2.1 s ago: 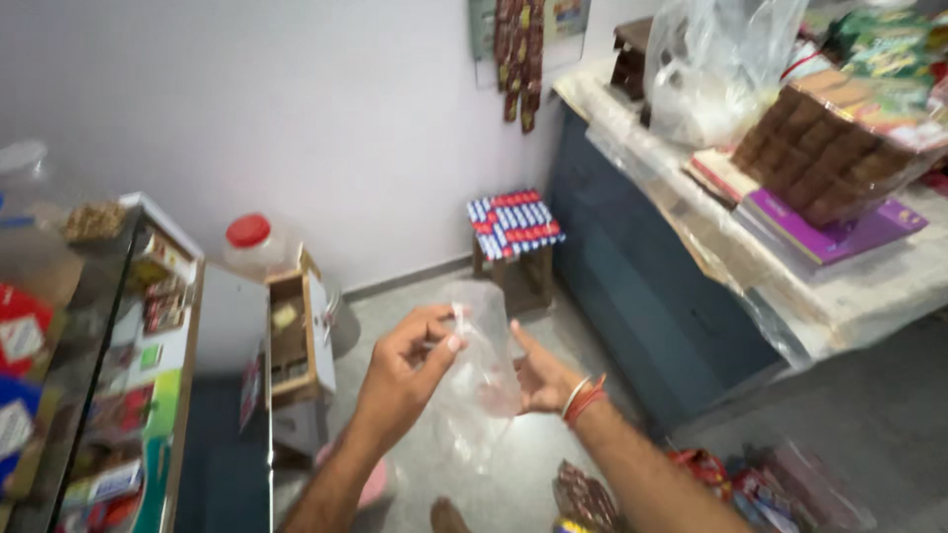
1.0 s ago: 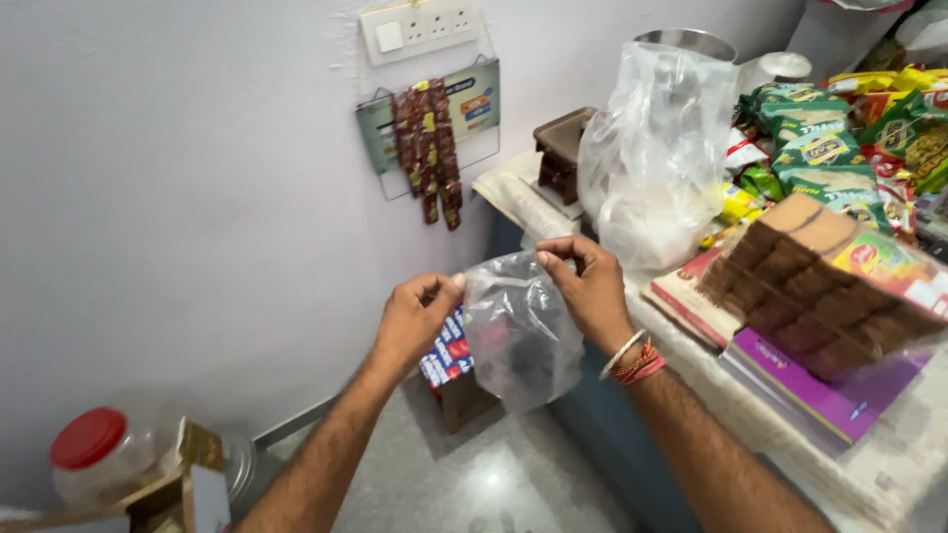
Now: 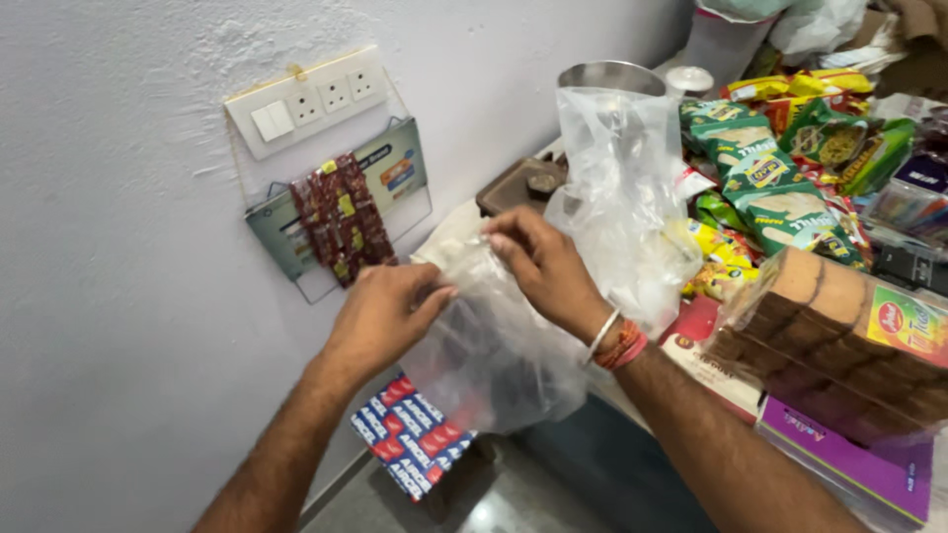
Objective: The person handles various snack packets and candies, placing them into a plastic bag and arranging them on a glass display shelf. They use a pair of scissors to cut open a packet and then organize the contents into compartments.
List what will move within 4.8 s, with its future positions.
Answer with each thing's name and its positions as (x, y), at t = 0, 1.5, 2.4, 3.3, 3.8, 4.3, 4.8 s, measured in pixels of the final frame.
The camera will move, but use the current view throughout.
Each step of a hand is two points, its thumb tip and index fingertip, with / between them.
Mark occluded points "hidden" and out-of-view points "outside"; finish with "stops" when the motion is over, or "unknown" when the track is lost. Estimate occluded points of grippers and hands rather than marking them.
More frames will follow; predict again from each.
small clear plastic bag: (489, 341) outside (939, 258) (932, 267) stops
large clear plastic bag: (619, 160) (619, 160) (619, 160) (614, 166) (689, 131) (595, 166) (247, 269)
left hand: (457, 297)/(443, 287) (805, 207)/(837, 171) (753, 218)/(762, 180) (597, 199)/(582, 144) (578, 106)/(563, 126) (507, 95)/(513, 78) (73, 258)/(83, 185)
right hand: (494, 242)/(491, 235) outside (915, 326)/outside (676, 199)/(676, 199) (757, 91)/(751, 82) (624, 341)/(589, 306) (323, 224)/(331, 96)

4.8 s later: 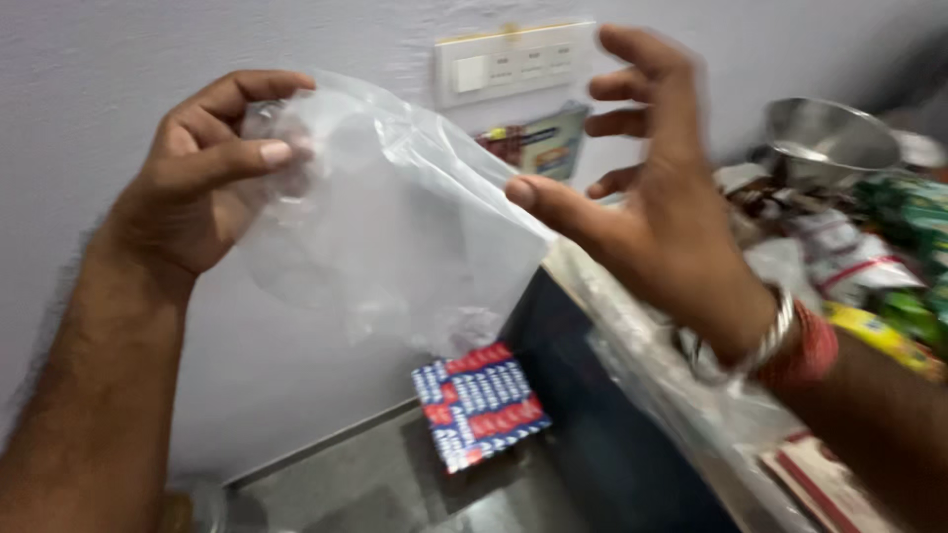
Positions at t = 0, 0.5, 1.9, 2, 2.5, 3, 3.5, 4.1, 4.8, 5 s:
large clear plastic bag: (393, 215) (316, 308) (539, 269) (564, 266) (526, 320) (693, 396) (708, 324) (493, 352) (506, 279) (539, 323)
white carry bag with white contents: (778, 289) (778, 289) (778, 289) (778, 289) (764, 317) (844, 311) (821, 366) (748, 307) (640, 390) (616, 340)
left hand: (281, 158)/(308, 92) (264, 288)/(269, 282) (468, 349)/(445, 320) (467, 321)/(468, 322) (500, 218)/(491, 185) (774, 287)/(753, 267) (870, 184)/(827, 175) (520, 276)/(521, 260) (511, 311)/(551, 255) (545, 311)/(588, 245)
right hand: (521, 207)/(592, 75) (376, 311)/(374, 303) (666, 156)/(636, 164) (726, 155)/(693, 166) (801, 384)/(799, 313) (895, 259)/(911, 266) (780, 326)/(871, 227) (776, 245)/(745, 245) (646, 295)/(622, 300) (696, 305)/(669, 286)

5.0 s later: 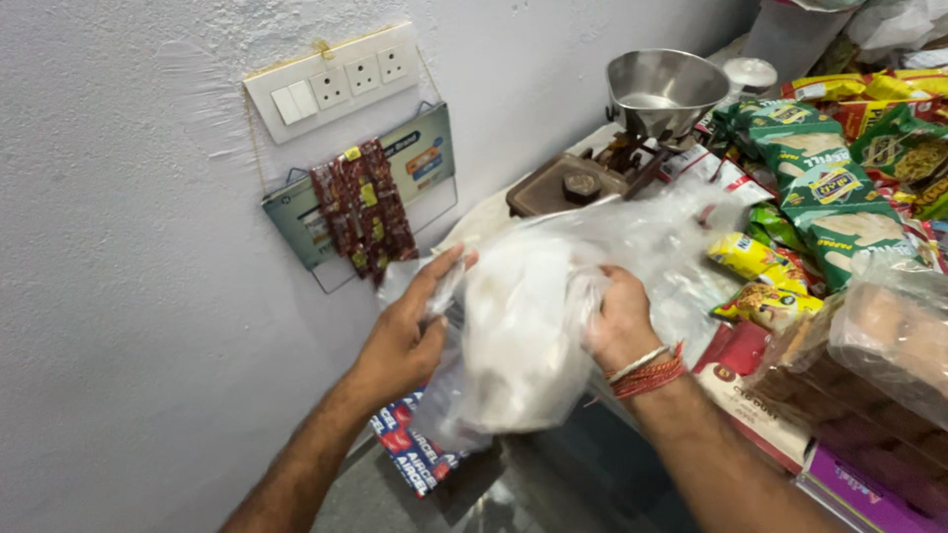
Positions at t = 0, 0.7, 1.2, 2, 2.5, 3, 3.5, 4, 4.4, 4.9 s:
large clear plastic bag: (422, 348) (481, 386) (525, 398) (433, 356) (424, 229) (512, 280) (451, 357) (422, 347) (427, 350) (440, 356)
white carry bag with white contents: (526, 326) (551, 216) (537, 251) (540, 306) (513, 279) (534, 188) (479, 354) (463, 356) (438, 370) (450, 371)
left hand: (440, 325)/(461, 248) (460, 248)/(471, 229) (483, 292)/(477, 235) (485, 204)/(467, 189) (502, 267)/(504, 211) (539, 271)/(486, 162) (409, 239)/(425, 217) (425, 261)/(417, 243) (372, 296)/(374, 286) (415, 300)/(413, 282)
right hand: (596, 265)/(569, 253) (644, 185)/(579, 173) (603, 222)/(572, 215) (596, 245)/(557, 238) (553, 262)/(534, 255) (485, 243)/(488, 207) (544, 336)/(524, 320) (480, 354)/(476, 333) (528, 312)/(518, 298) (483, 323)/(517, 283)

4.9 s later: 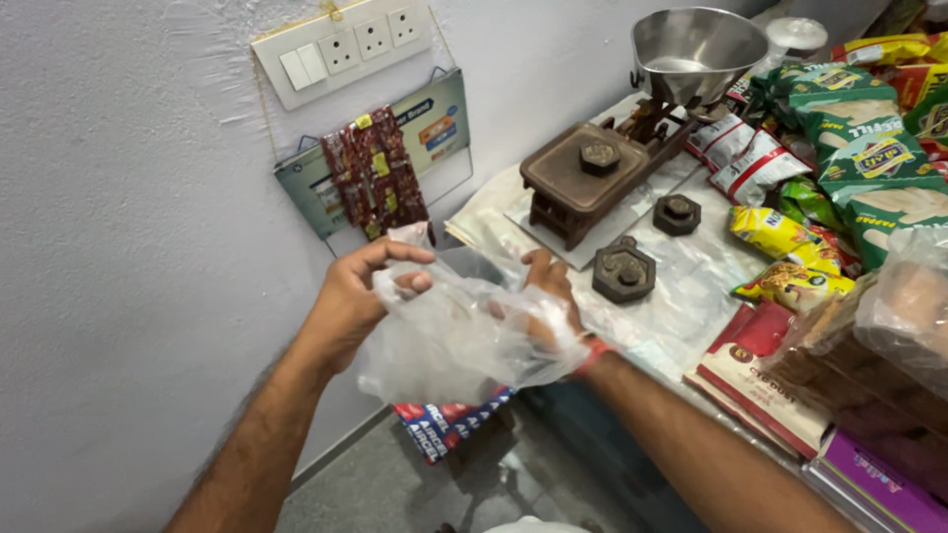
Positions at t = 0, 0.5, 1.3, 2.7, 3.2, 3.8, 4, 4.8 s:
large clear plastic bag: (452, 338) (446, 342) (471, 348) (751, 185) (796, 219) (747, 250) (752, 239) (752, 239)
white carry bag with white contents: (462, 352) (458, 356) (470, 367) (730, 224) (792, 246) (746, 271) (750, 264) (751, 261)
left hand: (426, 282)/(425, 263) (370, 281)/(369, 272) (391, 313)/(404, 308) (653, 168)/(674, 137) (804, 162)/(799, 129) (716, 213)/(712, 204) (700, 247)/(697, 240) (724, 231)/(675, 244)
right hand: (497, 305)/(532, 264) (545, 289)/(554, 266) (550, 287)/(527, 277) (921, 17)/outside (809, 144)/(806, 131) (838, 215)/(836, 169) (854, 216)/(802, 151) (810, 240)/(744, 174)

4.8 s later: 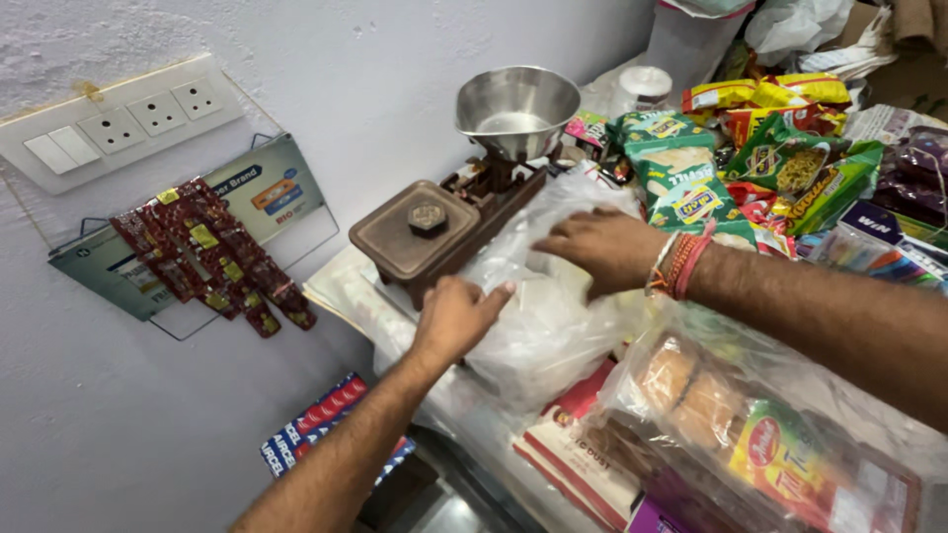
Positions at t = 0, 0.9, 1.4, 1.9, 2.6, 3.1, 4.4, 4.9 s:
large clear plastic bag: (541, 303) (472, 281) (235, 355) (273, 386) (298, 379) (282, 429) (351, 395) (357, 410)
white carry bag with white contents: (541, 326) (465, 319) (210, 386) (254, 408) (276, 387) (252, 440) (323, 404) (330, 418)
small hexagonal iron weight: (427, 218) (427, 218) (427, 218) (427, 218) (430, 220) (433, 222) (487, 285) (494, 293)
left hand: (512, 298)/(478, 310) (339, 219)/(356, 206) (140, 279)/(159, 225) (191, 340)/(220, 300) (246, 335)/(278, 309) (241, 362)/(274, 338) (317, 345)/(350, 327) (324, 354)/(357, 340)
right hand: (593, 302)/(524, 241) (587, 133)/(575, 141) (500, 263)/(490, 242) (484, 294)/(496, 288) (382, 241)/(389, 227) (431, 242)/(434, 200) (480, 290)/(486, 286) (479, 346)/(490, 327)

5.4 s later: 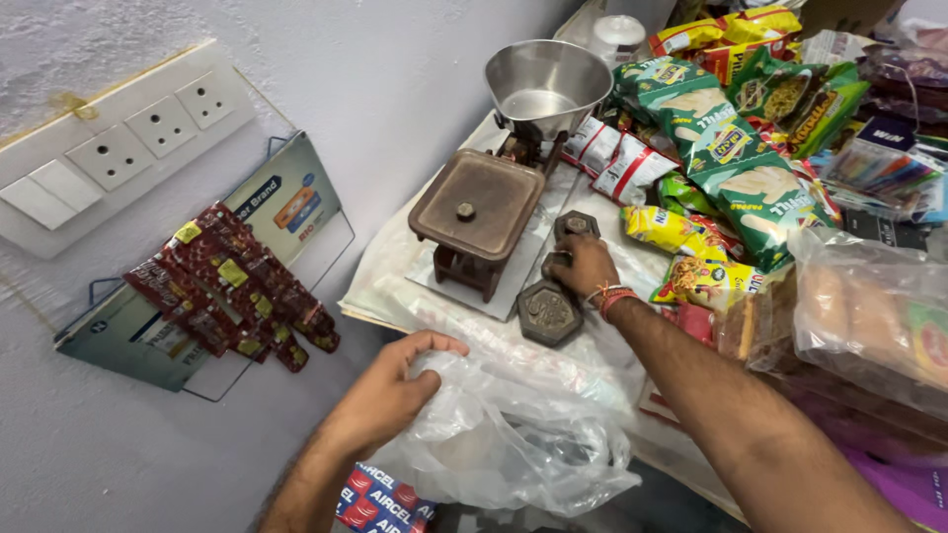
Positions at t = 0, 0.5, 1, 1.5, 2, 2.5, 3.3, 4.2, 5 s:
large clear plastic bag: (504, 437) (534, 421) (633, 286) (644, 297) (656, 284) (635, 287) (642, 275) (616, 252) (616, 252)
white carry bag with white contents: (474, 452) (503, 438) (604, 313) (635, 315) (646, 307) (625, 300) (633, 287) (598, 263) (598, 263)
small hexagonal iron weight: (557, 266) (568, 258) (584, 245) (608, 227) hidden hidden hidden hidden hidden
left hand: (436, 385)/(464, 355) (452, 366)/(478, 324) (582, 206)/(634, 148) (626, 322)/(590, 267) (648, 289)/(647, 278) (621, 335)/(599, 310) (681, 332)/(633, 293) outside outside
right hand: (552, 269)/(560, 250) (538, 257)/(551, 233) (702, 254)/(685, 194) (710, 245)/(660, 210) (673, 191)/(639, 184) (699, 265)/(644, 228) (663, 246)/(632, 194) outside outside

